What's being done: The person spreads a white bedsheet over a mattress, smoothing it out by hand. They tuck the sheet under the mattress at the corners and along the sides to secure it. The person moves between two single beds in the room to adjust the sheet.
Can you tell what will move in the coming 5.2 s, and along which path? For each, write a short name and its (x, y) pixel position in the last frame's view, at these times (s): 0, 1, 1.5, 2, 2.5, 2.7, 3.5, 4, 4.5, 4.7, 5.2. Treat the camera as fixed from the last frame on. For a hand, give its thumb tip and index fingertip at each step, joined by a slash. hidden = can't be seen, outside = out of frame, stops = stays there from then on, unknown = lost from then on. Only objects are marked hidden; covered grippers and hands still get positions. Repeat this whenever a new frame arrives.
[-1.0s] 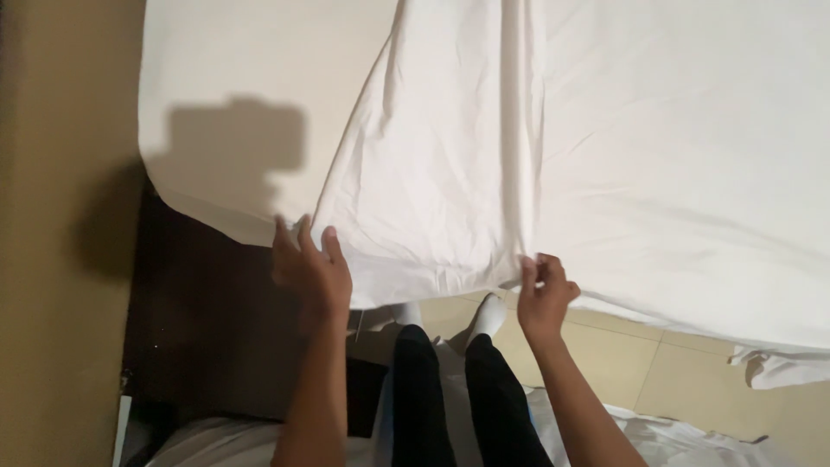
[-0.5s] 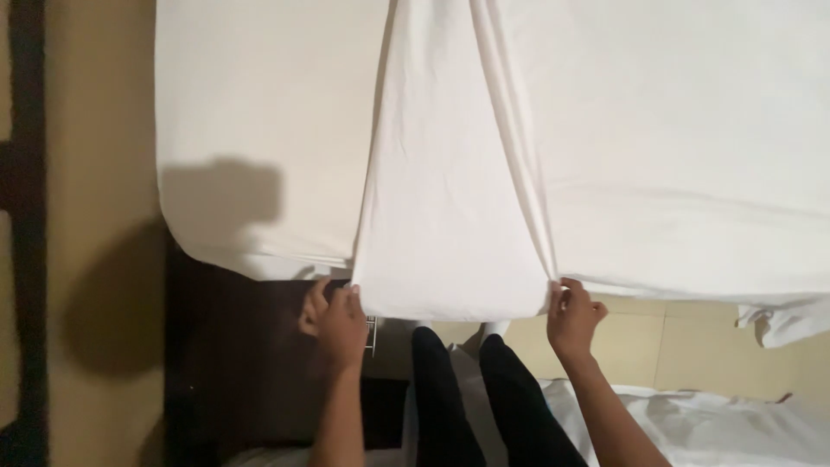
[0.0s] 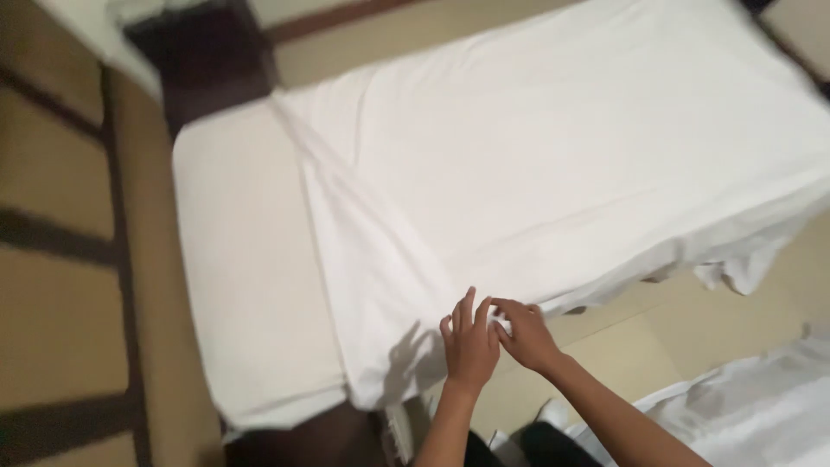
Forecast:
left hand: (491, 326)/(484, 300) outside outside outside outside outside outside outside outside outside outside
right hand: (495, 323)/(493, 304) outside outside outside outside outside outside outside outside outside outside

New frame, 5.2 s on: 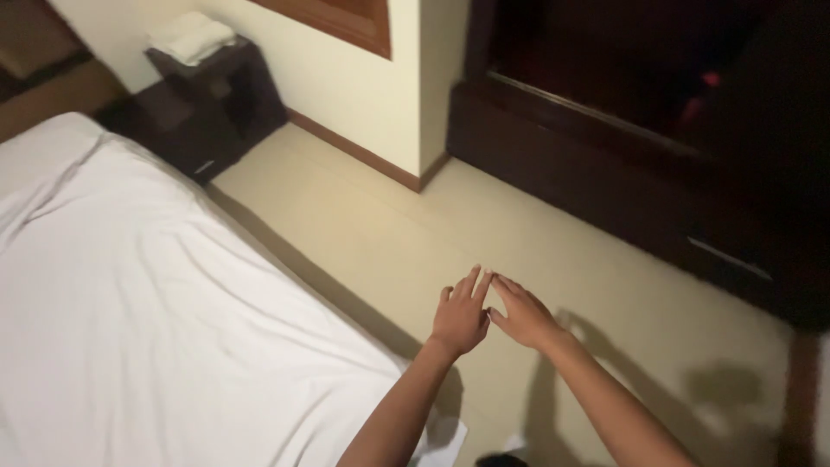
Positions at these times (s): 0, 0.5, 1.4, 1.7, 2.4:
left hand: (485, 316)/(487, 270) (467, 185)/(459, 150) (319, 103)/(297, 80) (276, 97)/(254, 81) (171, 51)/(139, 35)
right hand: (490, 313)/(492, 274) (475, 169)/(462, 139) (320, 102)/(302, 85) (279, 100)/(262, 88) (174, 56)/(148, 47)

